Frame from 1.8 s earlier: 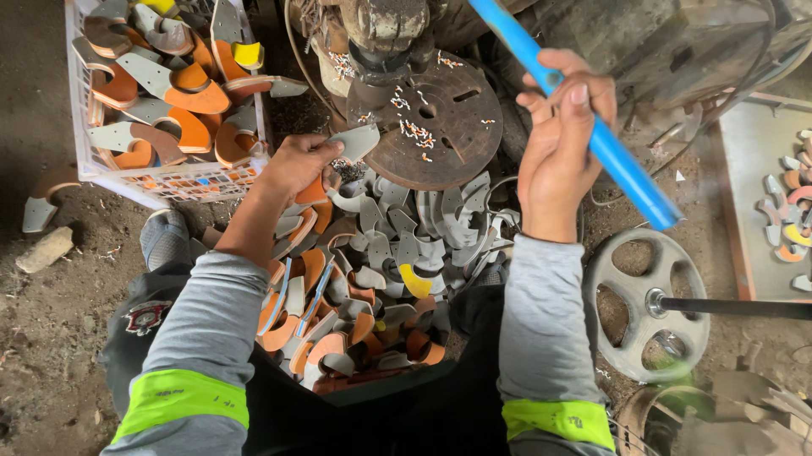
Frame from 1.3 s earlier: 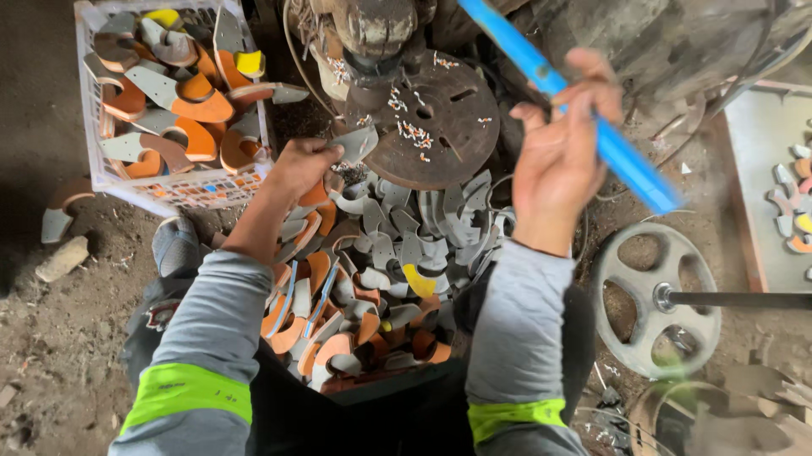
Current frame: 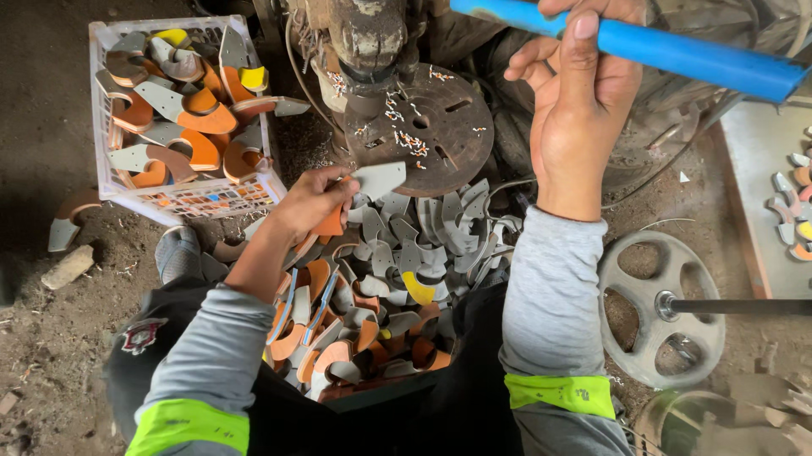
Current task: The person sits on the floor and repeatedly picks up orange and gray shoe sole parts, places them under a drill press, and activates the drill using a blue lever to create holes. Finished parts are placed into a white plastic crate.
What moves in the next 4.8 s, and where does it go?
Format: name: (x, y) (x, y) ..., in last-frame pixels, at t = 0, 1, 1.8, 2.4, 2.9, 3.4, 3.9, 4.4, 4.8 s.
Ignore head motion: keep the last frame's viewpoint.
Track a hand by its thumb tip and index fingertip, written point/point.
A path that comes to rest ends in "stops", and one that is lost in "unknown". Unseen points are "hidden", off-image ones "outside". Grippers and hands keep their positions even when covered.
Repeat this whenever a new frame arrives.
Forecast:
blue drill press lever: (628, 43) (618, 37) (617, 52) (587, 95) (479, 123) (522, 74) outside (609, 33) (606, 72)
orange and gray sole part: (358, 186) (348, 154) (349, 154) (348, 154) (349, 158) (349, 145) stops
left hand: (354, 190)/(359, 187) (355, 152)/(359, 163) (356, 153)/(359, 162) (356, 153)/(361, 164) (356, 154)/(357, 165) (349, 144)/(354, 153) stops
right hand: (583, 22)/(570, 24) (596, 19)/(580, 23) (594, 34)/(581, 45) (577, 79)/(567, 84) (508, 150)/(496, 143) outside outside (591, 33)/(584, 27) (575, 52)/(574, 54)

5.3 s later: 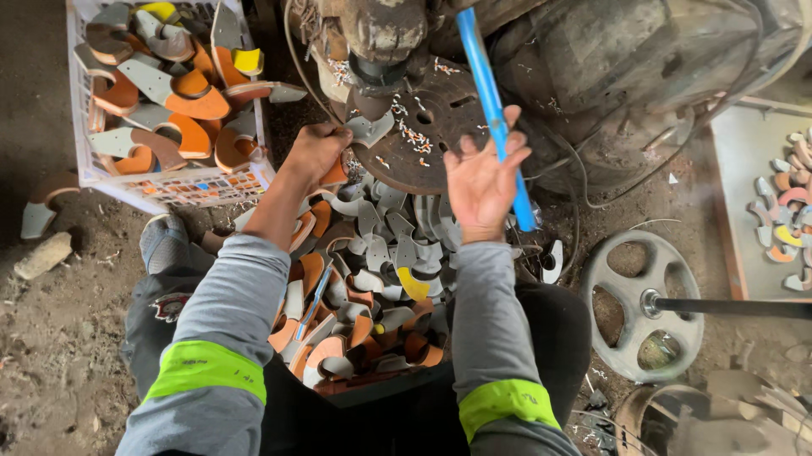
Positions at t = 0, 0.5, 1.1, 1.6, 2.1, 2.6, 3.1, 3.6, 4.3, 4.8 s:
blue drill press lever: (495, 120) (552, 87) (659, 24) (697, 35) (736, 35) (691, 37) (657, 31) (663, 21) outside outside
orange and gray sole part: (351, 137) (351, 155) (200, 88) (230, 89) stops
orange-brown and gray sole part: hidden hidden hidden hidden hidden (364, 273) (369, 213) (343, 175) (341, 162) (344, 207)
left hand: (349, 134)/(353, 140) (350, 154)/(353, 161) (194, 99)/(207, 111) (319, 248)/(309, 229) (338, 246)/(344, 235) (356, 266)/(360, 271) (370, 226)/(364, 230) (346, 169)/(344, 178) (343, 162)/(345, 152) (340, 184)/(345, 207)
right hand: (527, 149)/(508, 144) outside (617, 31)/(615, 20) (607, 27)/(598, 25) (610, 27)/(599, 21) (596, 33)/(588, 20) (600, 39)/(594, 25) (616, 26)/outside (638, 13)/outside (635, 13)/outside

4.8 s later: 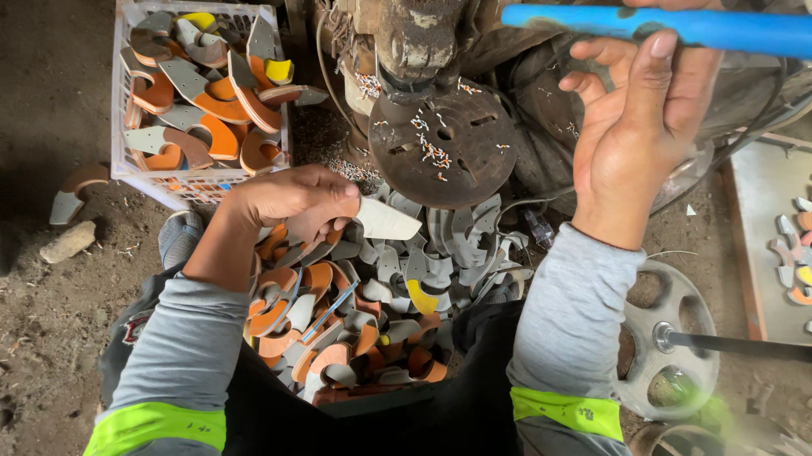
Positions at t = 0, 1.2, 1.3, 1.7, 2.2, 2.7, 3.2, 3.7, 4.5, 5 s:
blue drill press lever: (666, 28) hidden hidden hidden hidden hidden hidden (693, 44) (678, 44) (672, 58)
orange-brown and gray sole part: (355, 215) (399, 286) (401, 284) (408, 283) (408, 284) (408, 285) (379, 194) (357, 168) stops
left hand: (353, 193)/(356, 215) (395, 279)/(394, 284) (397, 280)/(394, 285) (400, 279)/(396, 283) (400, 280)/(395, 276) (402, 277)/(395, 276) (375, 184)/(378, 187) (361, 162)/(355, 177) stops
right hand: (665, 44)/(673, 15) (650, 58)/(650, 65) (642, 60)/(638, 68) (633, 67)/(639, 68) (640, 70)/(647, 68) (636, 71)/(638, 74) (651, 50)/(642, 38) (658, 47)/(667, 23) (656, 58)/(664, 34) (656, 66)/(655, 48)

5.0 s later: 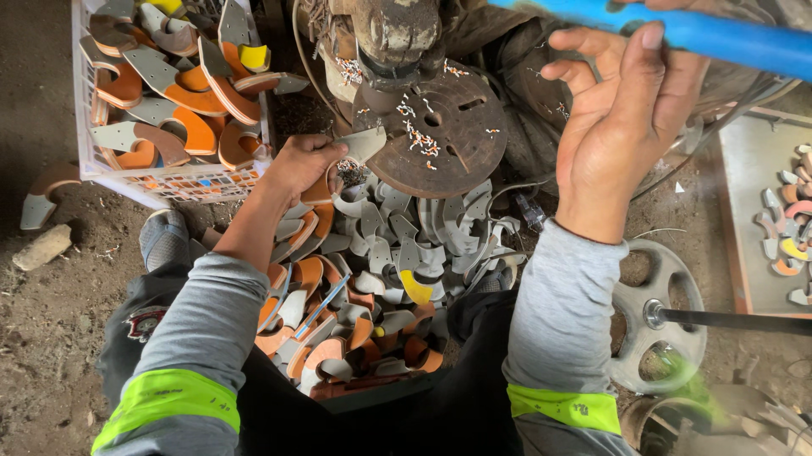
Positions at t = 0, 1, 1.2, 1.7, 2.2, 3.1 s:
blue drill press lever: (672, 28) (603, 120) (522, 126) (591, 91) (706, 33) (680, 45)
orange-brown and gray sole part: (340, 156) (342, 157) (343, 155) (348, 146) (359, 144) (358, 145)
left hand: (344, 146)/(343, 162) (347, 149)/(347, 161) (350, 149)/(347, 159) (352, 143)/(353, 152) (360, 144)/(359, 153) (360, 143)/(362, 153)
right hand: (656, 37)/(654, 18) (611, 100)/(593, 105) (551, 148)/(533, 149) (697, 28)/(687, 25) (678, 34)/(674, 10) (676, 56)/(684, 16)

